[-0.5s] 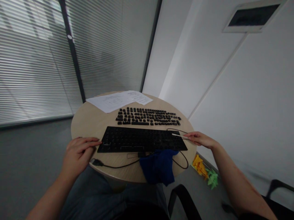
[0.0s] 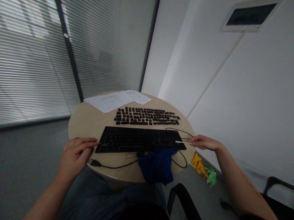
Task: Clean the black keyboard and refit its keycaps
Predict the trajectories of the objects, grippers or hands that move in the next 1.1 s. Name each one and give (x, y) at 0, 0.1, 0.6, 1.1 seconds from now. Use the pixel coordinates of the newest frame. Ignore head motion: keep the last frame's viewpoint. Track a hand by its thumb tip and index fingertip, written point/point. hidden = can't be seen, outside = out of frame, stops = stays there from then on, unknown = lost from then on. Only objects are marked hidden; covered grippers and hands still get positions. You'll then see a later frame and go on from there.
cream toothbrush with dark bristles: (186, 142) (185, 138) (189, 144) (192, 145)
right hand: (191, 143)/(186, 143) (192, 141)/(187, 141) (195, 144)/(190, 144) (201, 146)/(195, 146)

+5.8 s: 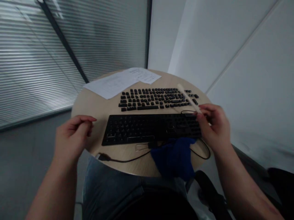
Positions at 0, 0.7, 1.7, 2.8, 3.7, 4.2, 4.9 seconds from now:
cream toothbrush with dark bristles: (199, 108) (148, 151) (148, 143) (142, 144) (136, 149) (142, 151) hidden
blue cleaning cloth: (175, 158) (175, 158) (195, 152) (257, 163) (255, 164) (254, 158) (206, 157)
left hand: (90, 123)/(95, 120) (132, 157)/(137, 154) (135, 149)/(137, 150) (127, 151)/(129, 151) (122, 157)/(124, 153) (132, 162)/(137, 157) (193, 128)/(187, 135)

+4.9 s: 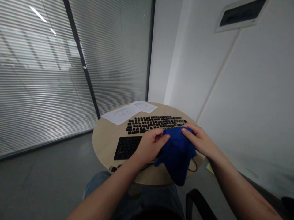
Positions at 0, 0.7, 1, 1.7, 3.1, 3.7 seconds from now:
blue cleaning cloth: (177, 152) (185, 152) (194, 155) (164, 154) stops
left hand: (169, 136)/(169, 141) (189, 126)/(184, 134) (184, 142)/(184, 146) (117, 153)/(122, 149) (122, 160)/(124, 150) (121, 160)/(124, 150)
right hand: (180, 129)/(181, 135) (194, 142)/(195, 147) (222, 124)/(203, 124) (133, 131)/(140, 133) (127, 140)/(131, 141) (123, 142)/(129, 144)

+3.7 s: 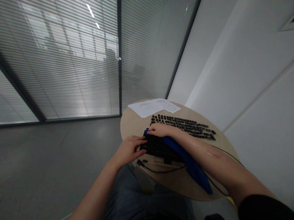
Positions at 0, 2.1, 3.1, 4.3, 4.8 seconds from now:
blue cleaning cloth: (188, 160) (202, 156) (221, 169) (221, 168) (211, 168)
right hand: (147, 133)/(152, 137) (206, 132)/(214, 137) (195, 142)/(202, 146) (197, 139)/(198, 142) (173, 134)/(174, 135)

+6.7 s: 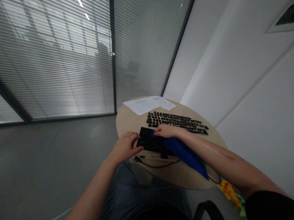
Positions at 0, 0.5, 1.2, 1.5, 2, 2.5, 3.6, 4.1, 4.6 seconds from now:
blue cleaning cloth: (184, 153) (190, 154) (195, 153) (221, 146) (248, 167) (220, 170) (226, 167) (210, 162) (188, 162)
right hand: (155, 134)/(158, 139) (176, 138)/(178, 142) (196, 139)/(199, 144) (227, 118)/(233, 126) (212, 132)/(222, 138) (186, 140)/(194, 144) (213, 146)/(221, 149) (175, 136)/(182, 141) (144, 133)/(149, 137)

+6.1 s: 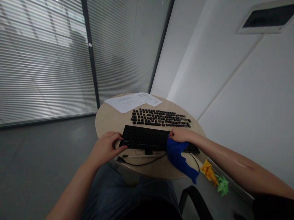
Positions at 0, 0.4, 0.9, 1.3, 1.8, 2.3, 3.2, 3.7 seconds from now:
blue cleaning cloth: (178, 156) (182, 156) (183, 155) (190, 155) (194, 156) (194, 158) (171, 159) (172, 159)
right hand: (170, 138)/(173, 142) (178, 139)/(184, 143) (182, 139)/(189, 143) (191, 141)/(197, 145) (194, 141)/(198, 146) (195, 142)/(201, 147) (127, 139)/(131, 143) (131, 138)/(136, 143)

